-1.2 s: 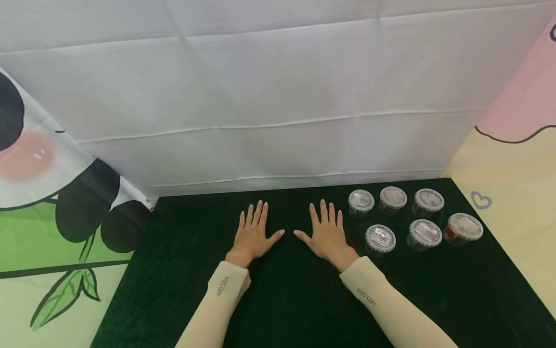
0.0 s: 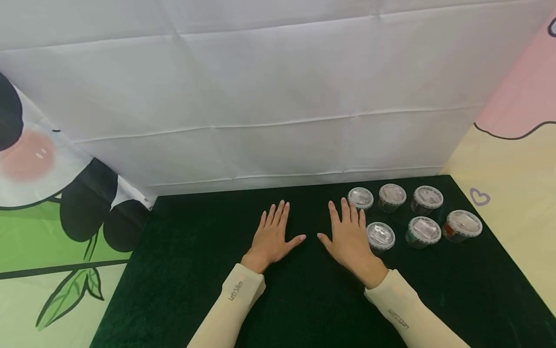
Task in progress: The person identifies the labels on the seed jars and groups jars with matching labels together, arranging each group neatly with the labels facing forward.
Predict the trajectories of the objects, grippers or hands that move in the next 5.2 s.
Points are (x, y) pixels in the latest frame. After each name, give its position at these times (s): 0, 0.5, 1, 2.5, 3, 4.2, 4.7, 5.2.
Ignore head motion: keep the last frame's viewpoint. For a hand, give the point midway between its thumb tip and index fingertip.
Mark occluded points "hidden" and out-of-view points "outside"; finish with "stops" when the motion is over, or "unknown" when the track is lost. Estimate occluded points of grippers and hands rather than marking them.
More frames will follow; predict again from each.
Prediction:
seed jar with purple label: (381, 239) (381, 239) (381, 239) (381, 239) (381, 239) (381, 237) (370, 235) (352, 233)
right hand: (317, 218) (338, 221) (355, 226) (378, 237) (378, 236) (377, 237) (367, 233) (349, 227)

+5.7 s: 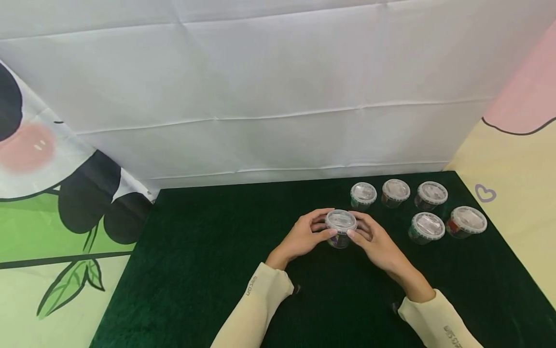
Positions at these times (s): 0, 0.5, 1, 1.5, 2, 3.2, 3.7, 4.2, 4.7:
seed jar with purple label: (341, 228) (333, 229) (329, 228) stops
left hand: (326, 219) (319, 219) (317, 218) (314, 216) (314, 216) (312, 215) stops
right hand: (341, 220) (332, 218) (329, 217) (327, 216) stops

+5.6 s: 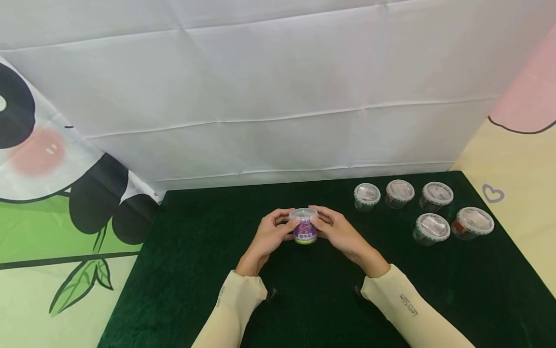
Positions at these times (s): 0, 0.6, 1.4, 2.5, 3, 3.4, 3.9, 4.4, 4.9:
seed jar with purple label: (304, 225) (267, 224) (234, 223) (221, 211) stops
left hand: (289, 213) (251, 215) (218, 217) (207, 208) (208, 210) (208, 210) (197, 200) (218, 193) (247, 198)
right hand: (304, 212) (264, 212) (230, 212) (218, 203) (219, 206) (220, 206) (236, 199) (259, 193) (281, 195)

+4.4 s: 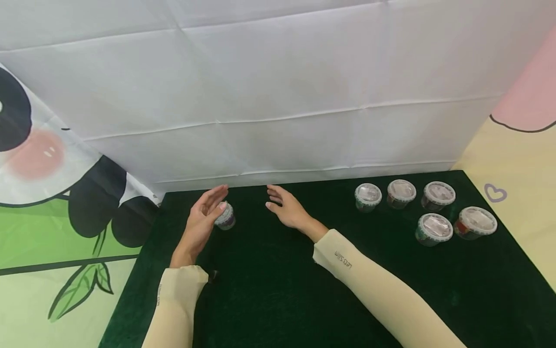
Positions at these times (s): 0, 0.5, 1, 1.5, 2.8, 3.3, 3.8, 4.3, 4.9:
left hand: (217, 195) (247, 200) (275, 208) (294, 212) (329, 207) (338, 203) (347, 199) (351, 196) (352, 196)
right hand: (259, 194) (281, 196) (301, 202) (325, 205) (368, 215) (371, 210) (371, 204) (369, 202) (367, 199)

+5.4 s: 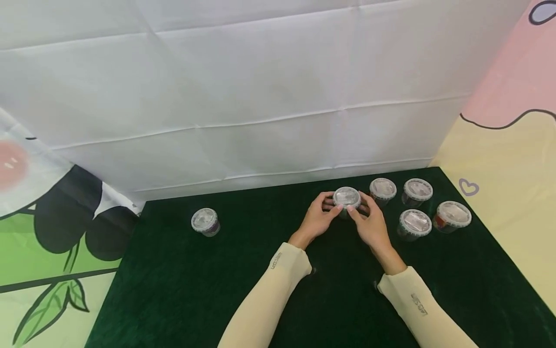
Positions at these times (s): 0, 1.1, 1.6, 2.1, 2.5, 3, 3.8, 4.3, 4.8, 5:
seed jar with teal label: (347, 201) (325, 221) (319, 226) (316, 226) (313, 227) (313, 229) (309, 229) (306, 229) (304, 229) (302, 227)
left hand: (331, 199) (313, 211) (306, 214) (301, 215) (300, 215) (299, 217) (296, 217) (294, 217) (289, 216) (288, 217)
right hand: (347, 199) (325, 211) (321, 213) (316, 214) (313, 215) (313, 216) (308, 216) (308, 215) (304, 214) (301, 214)

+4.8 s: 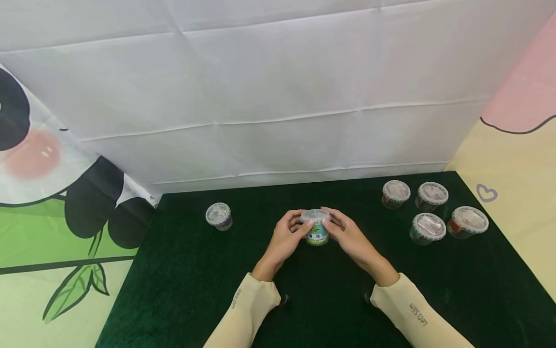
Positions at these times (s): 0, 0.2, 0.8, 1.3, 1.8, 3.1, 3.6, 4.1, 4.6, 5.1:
seed jar with teal label: (315, 227) (313, 225) (289, 215) (278, 211) stops
left hand: (301, 214) (299, 214) (277, 208) (267, 207) (266, 207) (267, 202) (290, 206) (313, 218) (333, 225) (354, 229)
right hand: (315, 213) (313, 212) (289, 204) (278, 204) (276, 204) (300, 198) (328, 201) (350, 210) (368, 218) (388, 222)

